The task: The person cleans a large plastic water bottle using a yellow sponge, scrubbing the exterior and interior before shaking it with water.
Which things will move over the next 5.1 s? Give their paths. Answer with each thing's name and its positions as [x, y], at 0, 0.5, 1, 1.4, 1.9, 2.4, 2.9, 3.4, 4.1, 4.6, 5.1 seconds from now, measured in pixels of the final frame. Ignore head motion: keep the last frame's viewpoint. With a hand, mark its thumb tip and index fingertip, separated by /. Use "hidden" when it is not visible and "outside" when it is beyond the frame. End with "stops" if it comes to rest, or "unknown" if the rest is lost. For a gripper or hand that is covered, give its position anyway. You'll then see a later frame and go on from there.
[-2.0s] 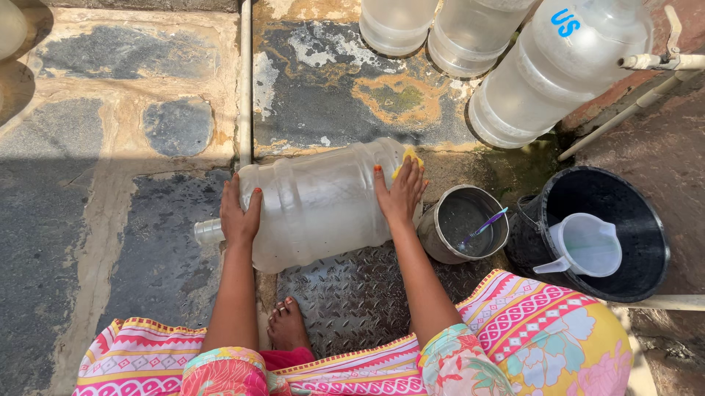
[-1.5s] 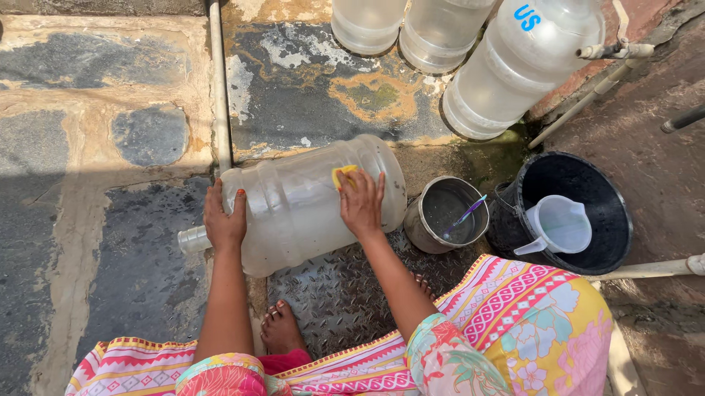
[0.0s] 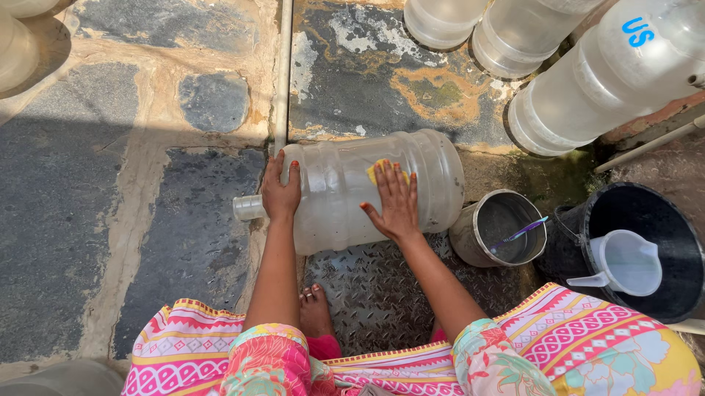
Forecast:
yellow sponge: [384, 173] [323, 217] [461, 192] [456, 189] [350, 189] [438, 173] [439, 180] [437, 178] hidden hidden [435, 174]
left hand: [295, 165]/[282, 151] [296, 159]/[282, 147] [280, 167]/[274, 157] [295, 183]/[270, 166] [299, 176]/[275, 162] [302, 175]/[278, 161] stops
right hand: [361, 201]/[379, 163] [306, 266]/[316, 219] [434, 194]/[464, 184] [439, 176]/[455, 188] [323, 234]/[344, 187] [408, 189]/[433, 162] [408, 195]/[440, 172] [410, 194]/[443, 171] unknown

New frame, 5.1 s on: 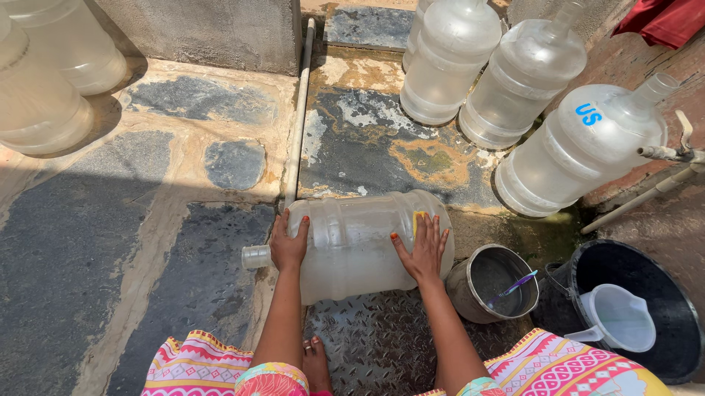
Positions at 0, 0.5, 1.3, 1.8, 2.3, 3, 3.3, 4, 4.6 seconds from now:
large clear plastic water bottle: [359, 245] [360, 244] [360, 245] [360, 246] [357, 237] [360, 230] [356, 227] stops
yellow sponge: [422, 222] [414, 216] [358, 230] [319, 240] [428, 228] [450, 249] [448, 241] [447, 233] [390, 194]
left hand: [308, 221]/[287, 210] [308, 219]/[288, 208] [306, 223]/[288, 212] [300, 222]/[289, 214] [299, 213]/[288, 204] [297, 209]/[284, 207] [293, 229]/[274, 225] [306, 216]/[275, 209] [310, 221]/[282, 206]
right hand: [393, 237]/[420, 214] [390, 232]/[416, 208] [369, 193]/[401, 189] [311, 268]/[315, 234] [398, 246]/[430, 221] [430, 243]/[447, 234] [427, 235]/[438, 235] [426, 228]/[440, 235] [362, 207]/[388, 189]

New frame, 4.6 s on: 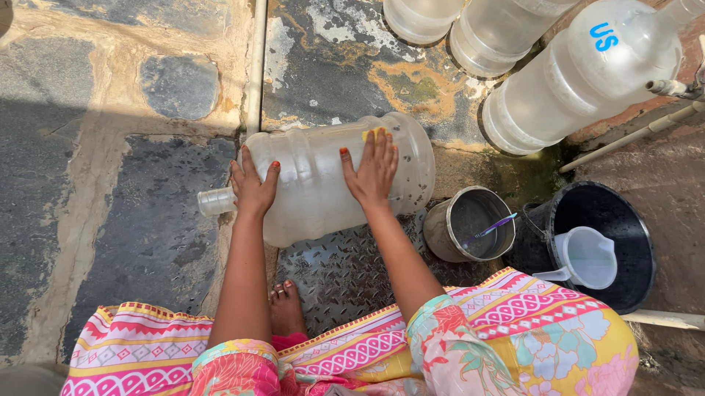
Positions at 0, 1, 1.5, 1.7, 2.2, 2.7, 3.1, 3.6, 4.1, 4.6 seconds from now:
yellow sponge: [373, 136] [284, 197] [419, 142] [324, 164] [437, 169] [437, 178] [430, 152] [364, 165] [307, 187] [280, 157]
left hand: [279, 167]/[244, 148] [270, 159]/[245, 145] [271, 159]/[248, 145] [271, 159]/[249, 145] [263, 157]/[244, 145] [249, 176]/[233, 178] [272, 165]/[240, 163] [268, 162]/[241, 159] stops
right hand: [341, 152]/[371, 130] [265, 246]/[276, 197] [395, 149]/[421, 132] [294, 204]/[319, 160] [413, 187]/[441, 166] [425, 167]/[427, 170] [393, 165]/[428, 147] [338, 197]/[362, 159] [293, 229]/[304, 185] [281, 186]/[276, 159]

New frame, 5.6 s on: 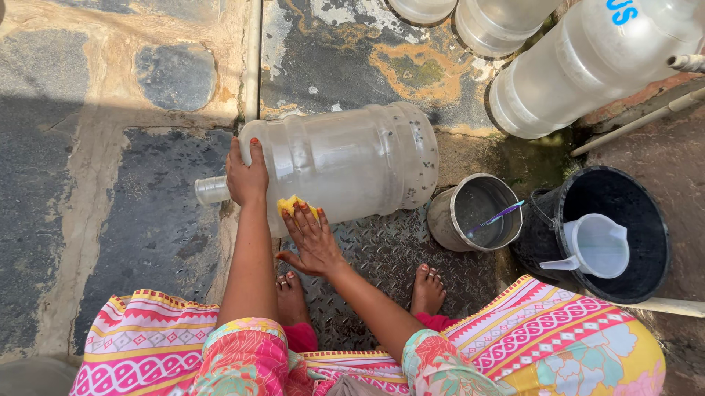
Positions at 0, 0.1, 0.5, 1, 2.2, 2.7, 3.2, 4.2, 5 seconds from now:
yellow sponge: [294, 208] [307, 200] [440, 178] [437, 140] [297, 139] [299, 205] [403, 162] [443, 168] [299, 188]
left hand: [255, 142]/[234, 138] [256, 141]/[234, 137] [241, 173]/[232, 159] [263, 151]/[233, 149] [273, 144]/[245, 137] [271, 139]/[246, 132] [265, 144]/[244, 133] [253, 162]/[233, 165] [277, 151]/[244, 137]
right hand: [280, 253]/[290, 209] [296, 241]/[304, 204] [420, 177]/[434, 168] [400, 146]/[440, 135] [287, 152]/[301, 120] [286, 250]/[287, 204] [367, 176]/[409, 152] [425, 157]/[432, 165] [285, 240]/[292, 186]

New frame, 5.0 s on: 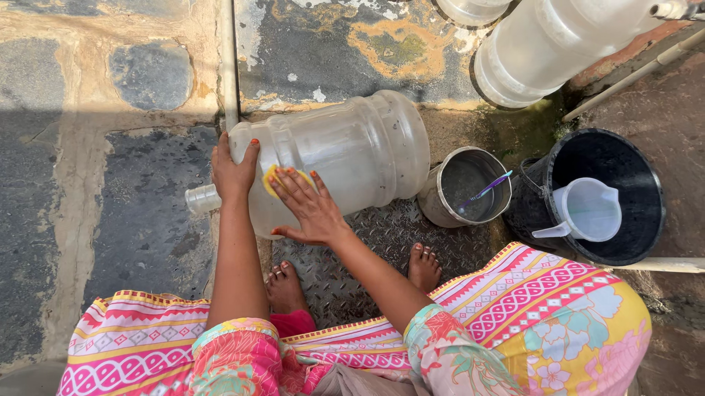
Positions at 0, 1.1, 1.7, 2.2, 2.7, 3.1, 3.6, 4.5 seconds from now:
large clear plastic water bottle: [324, 162] [324, 162] [320, 159] [308, 130] [319, 195] [309, 189] [300, 164] [291, 154]
yellow sponge: [281, 180] [410, 141] [391, 135] [283, 142] [306, 73] [358, 97] [286, 184] [377, 130]
left hand: [257, 145]/[223, 134] [256, 135]/[226, 127] [188, 170]/[164, 207] [186, 82]/[161, 82] [311, 147]/[294, 136] [297, 134]/[282, 134] [273, 106]/[243, 120] [244, 105]/[222, 103]
right hand: [271, 233]/[273, 180] [382, 163]/[413, 137] [368, 158]/[395, 128] [261, 225]/[277, 150] [317, 81]/[306, 64] [349, 106]/[359, 82] [269, 270]/[283, 190] [356, 194]/[380, 131]

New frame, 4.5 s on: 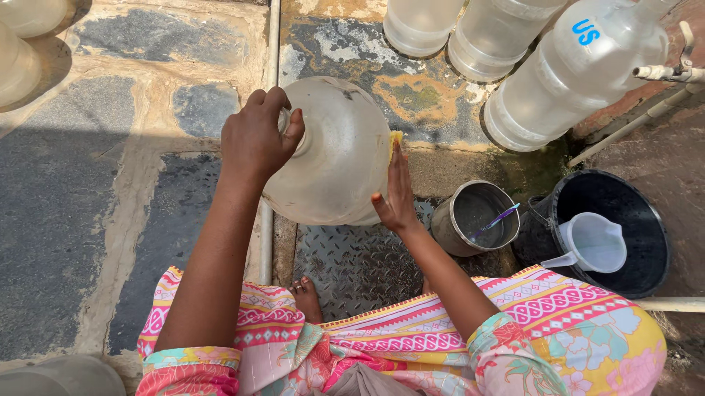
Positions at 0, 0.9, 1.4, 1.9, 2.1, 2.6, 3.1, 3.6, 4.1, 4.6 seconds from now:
large clear plastic water bottle: [328, 152] [318, 136] [341, 167] [350, 151] [335, 174] [333, 182] [327, 154] [327, 153] [339, 143] [337, 166]
yellow sponge: [395, 142] [407, 220] [408, 227] [409, 236] [412, 241] hidden hidden hidden hidden [407, 239]
left hand: [299, 111]/[282, 109] [234, 83]/[209, 74] [319, 118]/[305, 95] [296, 169]/[278, 116] [305, 136]/[277, 103] [300, 108]/[281, 81] [202, 106]/[179, 55] [180, 153]/[155, 90] [235, 139]/[213, 86] [287, 123]/[271, 86]
right hand: [376, 193]/[397, 145] [397, 217]/[403, 220] [417, 193]/[398, 198] [436, 179]/[416, 174] [427, 185]/[413, 180] [417, 189]/[395, 188] [478, 170]/[446, 166] [535, 156]/[496, 120] [493, 157]/[471, 143] [437, 185]/[413, 189]

